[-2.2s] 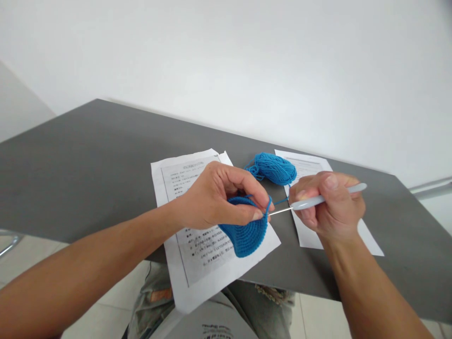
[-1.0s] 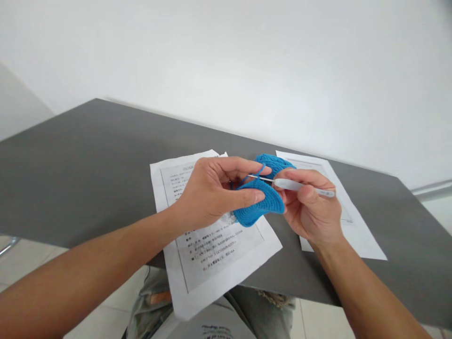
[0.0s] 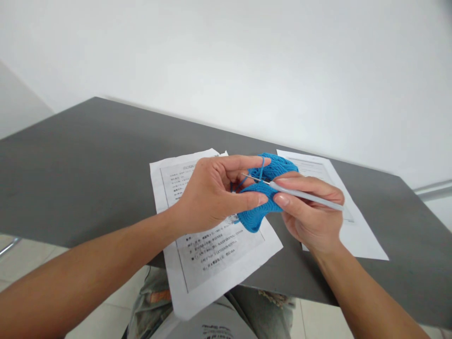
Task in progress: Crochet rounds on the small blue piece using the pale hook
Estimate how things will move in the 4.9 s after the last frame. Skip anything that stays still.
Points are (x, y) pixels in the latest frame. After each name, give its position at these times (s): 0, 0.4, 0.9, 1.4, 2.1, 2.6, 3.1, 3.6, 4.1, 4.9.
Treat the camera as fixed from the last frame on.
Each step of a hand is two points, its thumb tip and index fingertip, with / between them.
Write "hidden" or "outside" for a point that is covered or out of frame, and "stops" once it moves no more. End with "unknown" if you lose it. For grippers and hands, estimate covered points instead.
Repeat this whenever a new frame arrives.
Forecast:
small round blue crochet piece: (257, 207) (258, 208) (258, 207) (255, 199) (255, 201) (254, 198) (250, 193) (249, 197) (251, 198) (241, 185)
pale crochet hook: (297, 193) (294, 191) (296, 191) (294, 189) (298, 191) (296, 191) (299, 190) (308, 198) (314, 203) (305, 208)
left hand: (273, 206)/(271, 162) (272, 207)/(272, 162) (270, 205)/(271, 160) (273, 200)/(268, 158) (270, 194)/(265, 150) (268, 194)/(260, 149) (257, 188)/(257, 145) (258, 190)/(259, 154) (260, 193)/(262, 159) (247, 180)/(262, 154)
right hand: (271, 198)/(283, 184) (274, 196)/(285, 183) (276, 195)/(286, 183) (269, 191)/(286, 181) (271, 194)/(287, 182) (270, 194)/(285, 179) (285, 191)/(290, 178) (288, 199)/(296, 192) (290, 201)/(298, 194) (281, 201)/(283, 194)

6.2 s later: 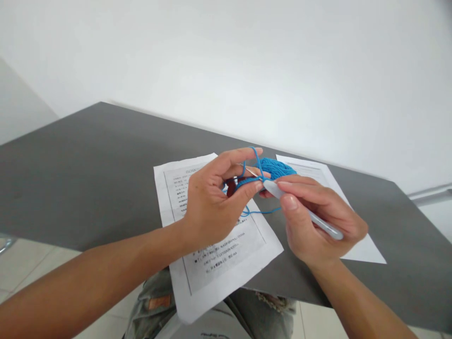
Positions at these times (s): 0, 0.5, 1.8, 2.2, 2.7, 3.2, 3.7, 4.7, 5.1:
small round blue crochet piece: (247, 185) (247, 185) (242, 198) (245, 202) (242, 205) (241, 193) (240, 191) (235, 177) (229, 162)
pale crochet hook: (295, 203) (291, 211) (264, 206) (276, 212) (265, 207) (281, 199) (273, 194) (290, 183) (301, 107)
left hand: (266, 181)/(259, 153) (270, 192)/(273, 153) (277, 182)/(253, 139) (275, 187)/(256, 133) (274, 189)/(263, 137) (266, 183)/(252, 129) (256, 181)/(244, 126) (253, 158)/(232, 123) (232, 134)/(230, 113)
right hand: (276, 197)/(282, 185) (273, 204)/(275, 185) (252, 206)/(241, 200) (258, 213)/(254, 202) (253, 215)/(246, 207) (270, 205)/(269, 187) (273, 215)/(268, 194) (248, 193)/(254, 163) (220, 178)/(225, 164)

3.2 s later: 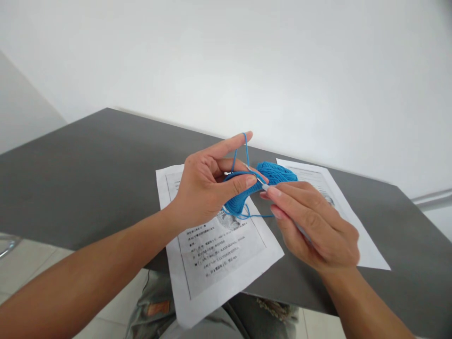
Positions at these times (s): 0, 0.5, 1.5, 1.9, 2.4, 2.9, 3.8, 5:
small round blue crochet piece: (240, 196) (239, 194) (235, 181) (229, 166) (226, 169) (239, 191) (244, 187) (238, 194)
pale crochet hook: (278, 202) (271, 197) (286, 186) (296, 114) (289, 140) (290, 202) (293, 220) (308, 226)
left hand: (264, 186)/(250, 134) (254, 184)/(243, 131) (251, 162)/(231, 128) (231, 139)/(229, 119) (234, 142)/(232, 128) (258, 175)/(251, 142) (249, 181)/(244, 131) (241, 187)/(263, 147)
right hand: (268, 208)/(265, 189) (271, 218)/(265, 197) (246, 196)/(252, 166) (220, 182)/(225, 167) (228, 193)/(235, 202) (238, 210)/(242, 204) (263, 200)/(258, 190) (285, 207)/(272, 209)

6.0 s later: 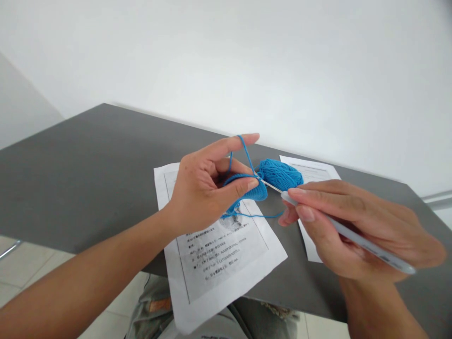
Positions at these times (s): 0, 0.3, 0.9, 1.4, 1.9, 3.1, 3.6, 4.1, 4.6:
small round blue crochet piece: (247, 190) (244, 188) (238, 199) (240, 203) (240, 180) (236, 182) stops
pale crochet hook: (332, 223) (312, 226) (326, 249) (339, 223) (307, 204) (281, 220) (286, 218) (290, 224) (292, 229)
left hand: (261, 182)/(257, 138) (256, 181)/(251, 130) (251, 193)/(267, 153) (256, 196)/(269, 158) (254, 175)/(246, 133) (246, 177)/(233, 108) (244, 178)/(235, 108) (237, 176)/(250, 119) (238, 177)/(254, 127)
right hand: (289, 204)/(280, 191) (281, 205)/(272, 192) (292, 218)/(272, 231) (297, 208)/(293, 200) (287, 199)/(290, 183) (261, 211)/(249, 202) (262, 211)/(258, 190) (264, 208)/(256, 193) (268, 216)/(260, 203)

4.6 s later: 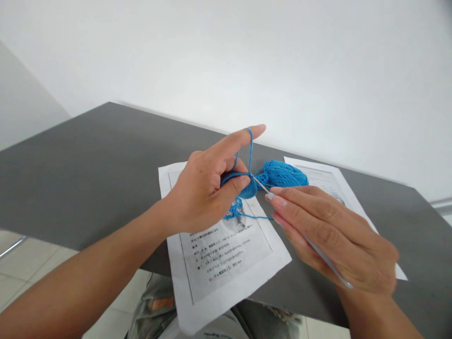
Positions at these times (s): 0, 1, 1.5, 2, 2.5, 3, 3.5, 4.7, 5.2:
small round blue crochet piece: (242, 186) (239, 205) (240, 209) (234, 205) (237, 217) (238, 222) (234, 215) (234, 231) (238, 225)
pale crochet hook: (301, 234) (329, 231) (336, 225) (324, 248) (338, 238) (338, 229) (326, 214) (350, 234) (325, 206)
left hand: (245, 179)/(262, 128) (248, 202)/(279, 167) (254, 205)/(279, 168) (250, 204)/(273, 169) (260, 218)/(285, 186) (265, 226)/(292, 188) (266, 214)/(280, 175) (267, 241)/(285, 210) (266, 230)/(283, 197)
right hand: (275, 219)/(269, 206) (288, 217)/(284, 213) (304, 210)/(305, 200) (300, 222)/(282, 231) (296, 230)/(291, 223) (314, 229)/(306, 211) (316, 212)/(306, 200) (333, 234)/(318, 216) (329, 191)/(318, 205)

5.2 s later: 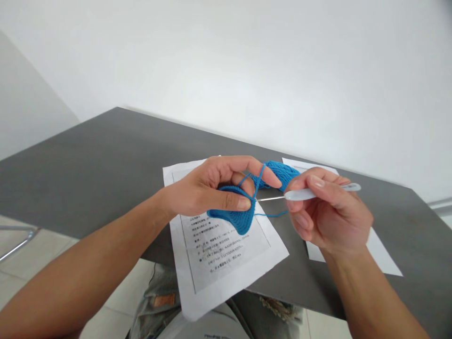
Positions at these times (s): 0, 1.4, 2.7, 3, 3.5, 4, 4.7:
small round blue crochet piece: (235, 212) (248, 201) (251, 194) stops
pale crochet hook: (309, 194) (290, 185) (291, 187) (293, 188) (294, 188) (294, 191) (288, 205)
left hand: (259, 214)/(275, 188) (269, 195)/(275, 160) (269, 189)/(248, 135) (268, 193)/(253, 138) (267, 192)/(256, 140) (265, 187)/(240, 126) (254, 179)/(245, 122)
right hand: (312, 181)/(304, 193) (290, 177)/(281, 175) (288, 174)/(278, 173) (290, 175)/(280, 172) (292, 175)/(282, 173) (290, 184)/(282, 177) (281, 198)/(276, 182)

